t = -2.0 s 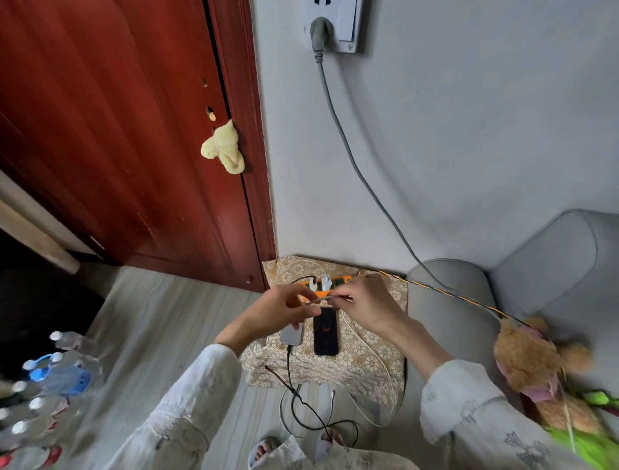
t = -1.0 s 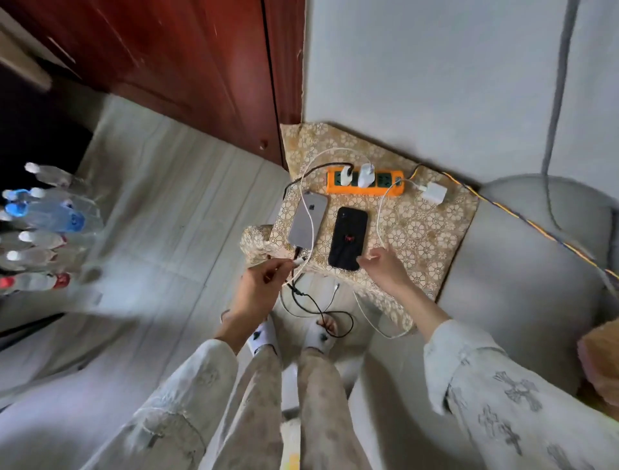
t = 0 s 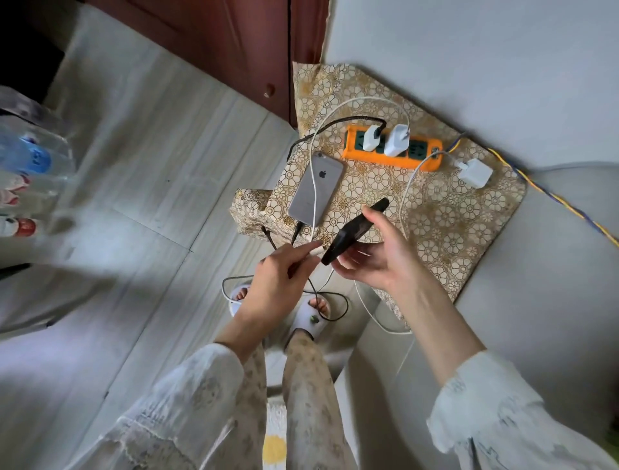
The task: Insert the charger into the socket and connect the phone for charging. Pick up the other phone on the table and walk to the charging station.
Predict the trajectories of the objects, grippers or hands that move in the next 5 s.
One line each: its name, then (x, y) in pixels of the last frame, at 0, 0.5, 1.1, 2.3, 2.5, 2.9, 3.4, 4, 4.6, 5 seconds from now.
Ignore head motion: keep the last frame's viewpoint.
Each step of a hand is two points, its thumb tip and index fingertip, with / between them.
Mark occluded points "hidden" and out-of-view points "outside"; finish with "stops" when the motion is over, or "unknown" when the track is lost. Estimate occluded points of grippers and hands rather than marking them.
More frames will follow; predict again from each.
black phone with red emblem: (354, 231) (354, 238) (359, 234) (356, 209) (353, 213) (324, 228) hidden hidden hidden hidden
white charging cable: (314, 199) (313, 193) (309, 202) (224, 250) (247, 249) (310, 224) (310, 224) hidden hidden hidden
left hand: (314, 251)/(321, 234) (313, 258)/(317, 260) (310, 264)/(305, 273) (203, 280)/(204, 275) (214, 284)/(220, 268) (136, 310)/(146, 289) unknown
right hand: (354, 210)/(343, 233) (351, 215)/(340, 233) (340, 222)/(341, 236) (335, 210)/(387, 213) (340, 222)/(371, 218) (251, 257)/(254, 257) unknown

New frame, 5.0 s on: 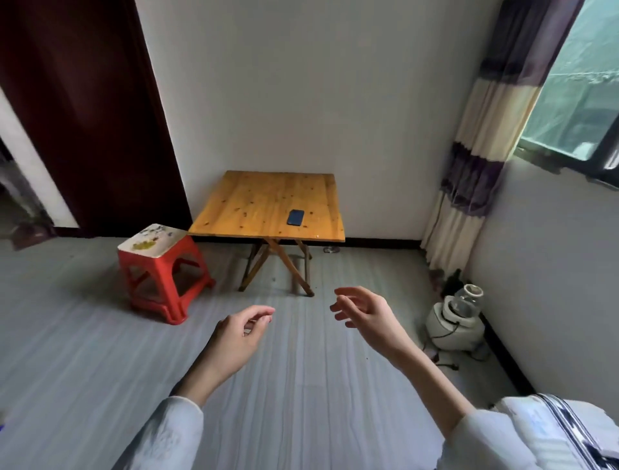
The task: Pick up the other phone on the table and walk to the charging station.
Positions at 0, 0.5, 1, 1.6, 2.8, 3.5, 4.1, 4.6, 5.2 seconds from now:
blue phone: (295, 217) (295, 217) (295, 217) (295, 217) (287, 227) (299, 221) (401, 282) outside hidden
left hand: (267, 319)/(278, 313) (256, 221)/(263, 220) (268, 210)/(272, 211) (263, 226)/(261, 220) (262, 232)/(260, 219) (270, 220)/(271, 221) (387, 240)/(395, 243) outside unknown
right hand: (337, 294)/(331, 292) (297, 206)/(294, 207) (298, 198)/(297, 200) (292, 218)/(296, 217) (279, 224)/(296, 227) (302, 217)/(304, 220) (407, 279)/(409, 280) outside unknown

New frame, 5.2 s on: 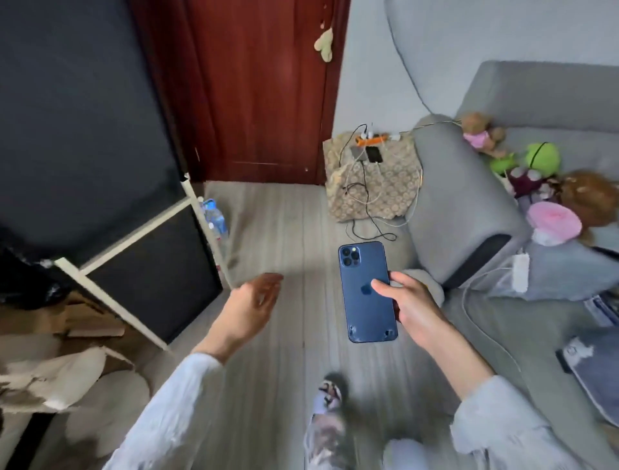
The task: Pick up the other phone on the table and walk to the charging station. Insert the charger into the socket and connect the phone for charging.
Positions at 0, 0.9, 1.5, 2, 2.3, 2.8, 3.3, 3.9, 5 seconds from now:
blue phone: (368, 292) (381, 125) (407, 113) (410, 136) (403, 149) stops
white charger plug: (395, 137) (395, 137) (395, 137) (395, 137) (395, 137) (395, 137) (394, 136) (383, 125) (379, 119)
white charging cable: hidden (394, 142) (394, 142) (394, 142) (394, 142) (394, 142) (394, 142) (405, 136) (398, 138)
left hand: (275, 285)/(280, 277) (339, 123)/(342, 125) (370, 116)/(371, 119) (384, 145)/(382, 143) (380, 159)/(376, 148) stops
right hand: (370, 284)/(368, 281) (383, 124)/(383, 124) (409, 112)/(409, 114) (411, 136)/(412, 134) (405, 148)/(404, 148) (404, 147)/(404, 150) (398, 141)/(395, 135) (382, 136)/(379, 131) (380, 137)/(375, 133)

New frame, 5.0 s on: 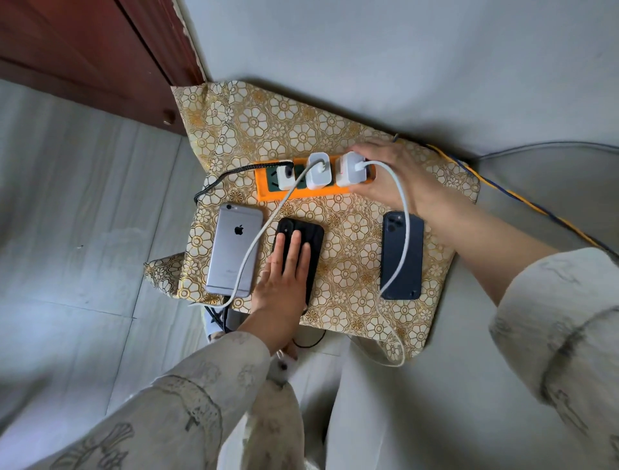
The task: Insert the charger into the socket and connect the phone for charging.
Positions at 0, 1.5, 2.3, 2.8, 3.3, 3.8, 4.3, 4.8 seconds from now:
white charger plug: (351, 169) (361, 180) stops
white charging cable: (401, 262) (368, 324) outside hidden hidden hidden hidden hidden
left hand: (294, 287)/(301, 236) (303, 308)/(311, 261) outside unknown
right hand: (350, 191)/(347, 152) (393, 370)/(383, 373) outside outside unknown

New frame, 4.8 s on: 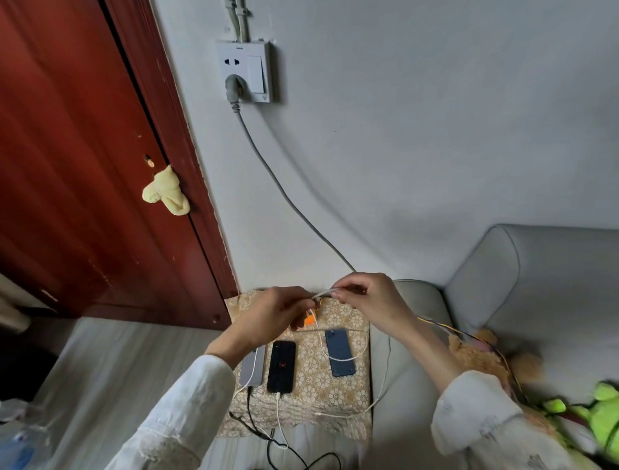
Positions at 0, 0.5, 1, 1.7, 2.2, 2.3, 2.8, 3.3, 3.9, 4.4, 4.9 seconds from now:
white charging cable: (324, 294) (333, 279) (330, 288) (332, 297) (335, 309) (344, 316) (333, 356) (325, 392) (323, 387) (340, 375) (337, 377)
left hand: (313, 301)/(318, 306) (279, 282)/(282, 267) (316, 296)/(317, 298) (323, 309)/(326, 308) (297, 318)/(302, 335) (295, 336)/(304, 352) (310, 305)/(323, 313) (292, 331)/(302, 331) (288, 376)/(298, 376) (293, 379)/(303, 378) (297, 383)/(302, 376)
right hand: (330, 293)/(327, 292) (361, 297)/(356, 293) (339, 287)/(337, 289) (345, 297)/(343, 302) (386, 291)/(382, 284) (390, 284)/(389, 281) (324, 346)/(323, 345) (339, 333)/(339, 328) (323, 381)/(323, 386) (335, 348)/(349, 353) (327, 354)/(349, 352)

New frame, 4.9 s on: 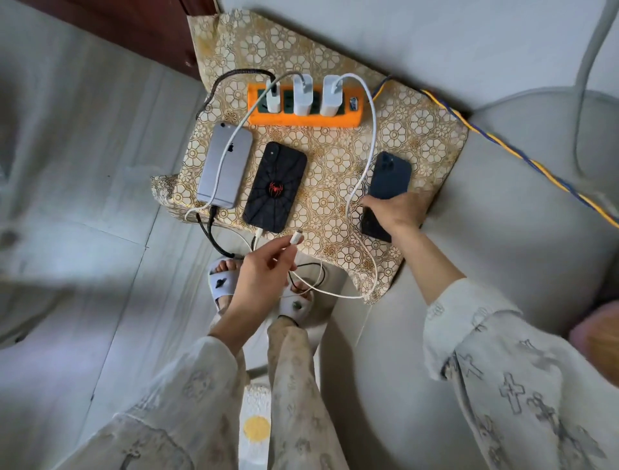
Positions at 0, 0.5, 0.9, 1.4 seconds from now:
blue phone: (386, 194) (371, 228) (359, 236) (313, 233)
white charging cable: (368, 262) (352, 305) (343, 311) (321, 303)
left hand: (290, 245)/(302, 238) (331, 253)/(336, 244) (312, 260)/(315, 262) (286, 280)/(285, 287)
right hand: (358, 197)/(394, 200) (370, 207)/(354, 231) (348, 218)/(344, 235) (289, 232)/(304, 241)

